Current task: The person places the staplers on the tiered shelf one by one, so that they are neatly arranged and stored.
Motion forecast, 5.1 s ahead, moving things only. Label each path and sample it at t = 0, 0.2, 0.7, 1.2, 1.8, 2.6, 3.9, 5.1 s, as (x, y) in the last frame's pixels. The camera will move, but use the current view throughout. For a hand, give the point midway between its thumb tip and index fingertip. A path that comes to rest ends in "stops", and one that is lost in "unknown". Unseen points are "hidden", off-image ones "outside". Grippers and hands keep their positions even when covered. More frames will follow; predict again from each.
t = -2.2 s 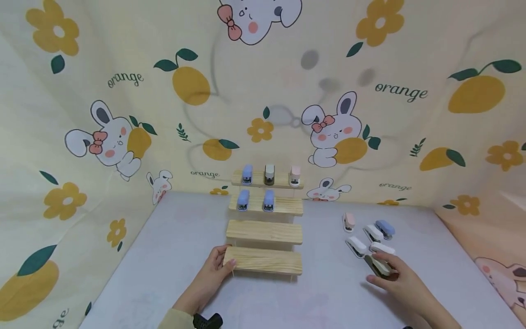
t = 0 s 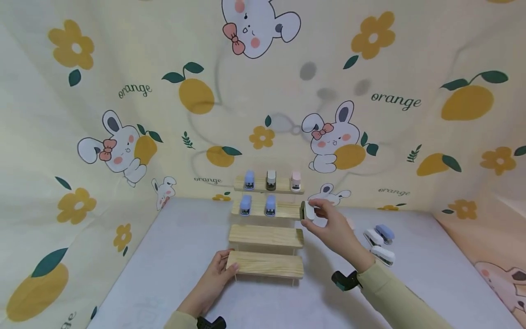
pale green mini stapler: (307, 211) (297, 208) stops
white mini stapler: (383, 255) (383, 255) (383, 255) (383, 255) hidden hidden (381, 260) (288, 241)
right hand: (310, 212) (302, 209) (300, 205) (300, 206) (344, 222) (381, 246) (380, 255) (292, 239)

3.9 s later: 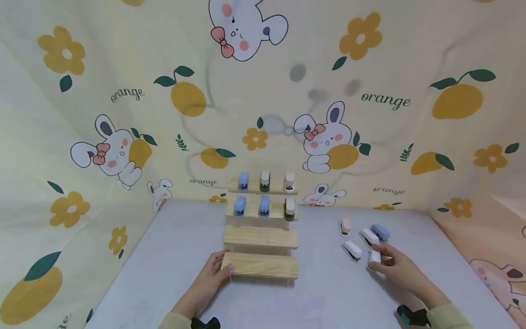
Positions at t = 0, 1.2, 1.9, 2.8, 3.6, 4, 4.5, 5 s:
white mini stapler: (375, 260) (280, 242) (242, 231) (240, 232) stops
right hand: (375, 255) (284, 240) (248, 238) (247, 240) (245, 243) (247, 244) (302, 241) (357, 239)

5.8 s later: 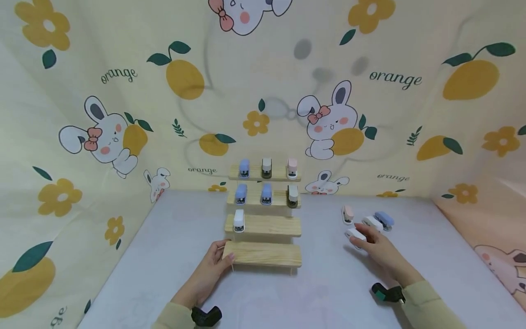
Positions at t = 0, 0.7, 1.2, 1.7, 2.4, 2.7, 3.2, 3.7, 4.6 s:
white mini stapler: (356, 238) (356, 240) (355, 240) (347, 236) (296, 229) (276, 224) (267, 220) stops
right hand: (358, 232) (360, 236) (359, 237) (352, 230) (302, 230) (281, 225) (270, 221) (276, 226) (339, 220)

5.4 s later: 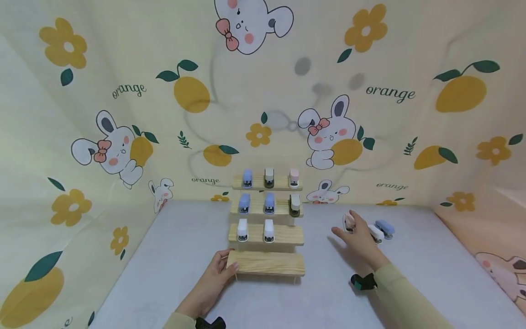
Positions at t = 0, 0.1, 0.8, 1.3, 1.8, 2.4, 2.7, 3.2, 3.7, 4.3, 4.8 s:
pink mini stapler: (349, 222) (349, 222) (348, 225) (348, 224) (349, 230) (326, 231) (312, 229) (295, 229) stops
right hand: (347, 219) (346, 222) (350, 224) (350, 221) (352, 228) (330, 230) (316, 230) (302, 230) (301, 231) (307, 231) (357, 225)

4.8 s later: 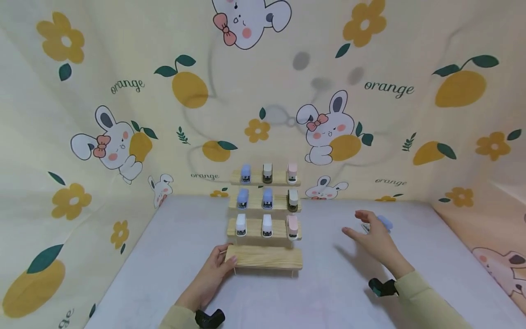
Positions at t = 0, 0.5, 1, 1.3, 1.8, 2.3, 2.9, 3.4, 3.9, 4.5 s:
white mini stapler: (373, 228) (373, 228) (372, 227) (372, 227) (367, 228) (364, 235) (330, 248) (304, 255) (277, 256) (259, 253)
right hand: (354, 221) (376, 221) (375, 228) (375, 230) (370, 224) (367, 232) (337, 249) (312, 263) (285, 267) (266, 264)

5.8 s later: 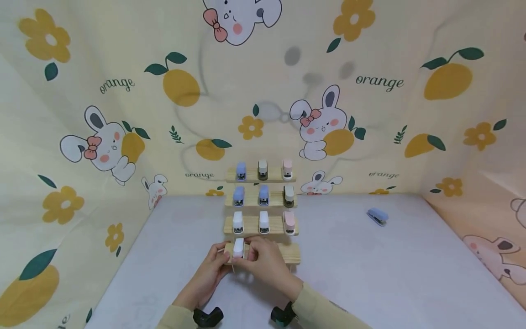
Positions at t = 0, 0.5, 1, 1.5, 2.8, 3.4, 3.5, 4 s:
blue mini stapler: (377, 217) (377, 217) (377, 217) (377, 217) (376, 214) (375, 219) (373, 220) (356, 235)
right hand: (248, 261) (287, 263) (343, 234) (379, 209) (378, 211) (377, 219) (376, 219) (357, 235)

